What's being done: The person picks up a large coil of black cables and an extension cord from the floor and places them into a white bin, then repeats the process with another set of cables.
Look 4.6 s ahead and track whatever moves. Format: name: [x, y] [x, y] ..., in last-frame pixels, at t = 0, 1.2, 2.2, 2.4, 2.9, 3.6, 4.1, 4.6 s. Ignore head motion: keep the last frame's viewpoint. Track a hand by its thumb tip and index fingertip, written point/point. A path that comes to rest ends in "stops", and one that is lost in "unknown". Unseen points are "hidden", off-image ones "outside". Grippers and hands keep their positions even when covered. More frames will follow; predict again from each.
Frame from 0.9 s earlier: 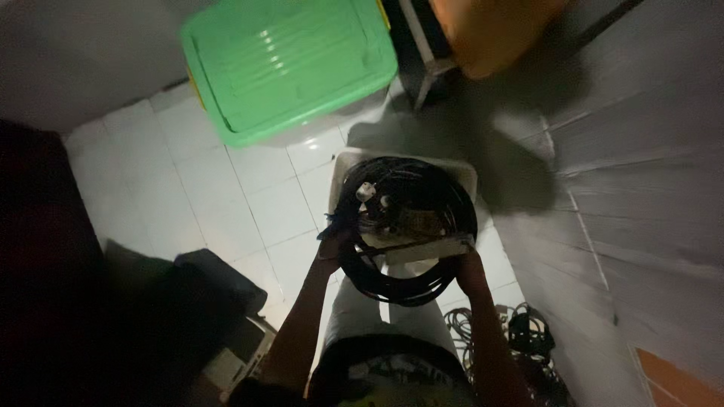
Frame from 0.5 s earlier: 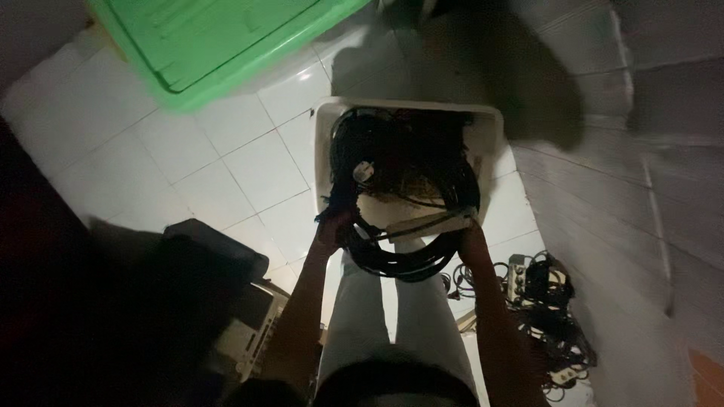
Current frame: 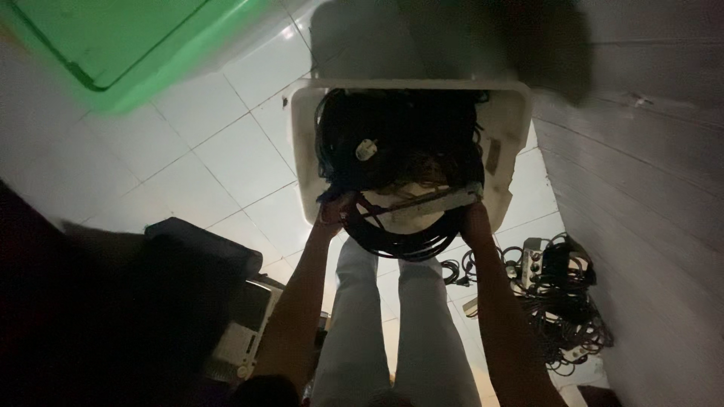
coiled black extension cable with white power strip: [403, 188] [409, 148] [399, 154] [396, 153] [382, 150] stops
left hand: [342, 205]/[348, 186] [379, 139]/[369, 117] [412, 198]/[414, 182] [407, 196]/[417, 177] [401, 180]/[399, 170] [393, 182]/[386, 165] [385, 201]/[350, 170] [388, 201]/[352, 175]
right hand: [455, 211]/[452, 202] [440, 162]/[459, 140] [435, 173]/[441, 167] [430, 165]/[437, 157] [419, 180]/[423, 170] [412, 187]/[427, 165] [408, 204]/[429, 177] [409, 211]/[426, 184]

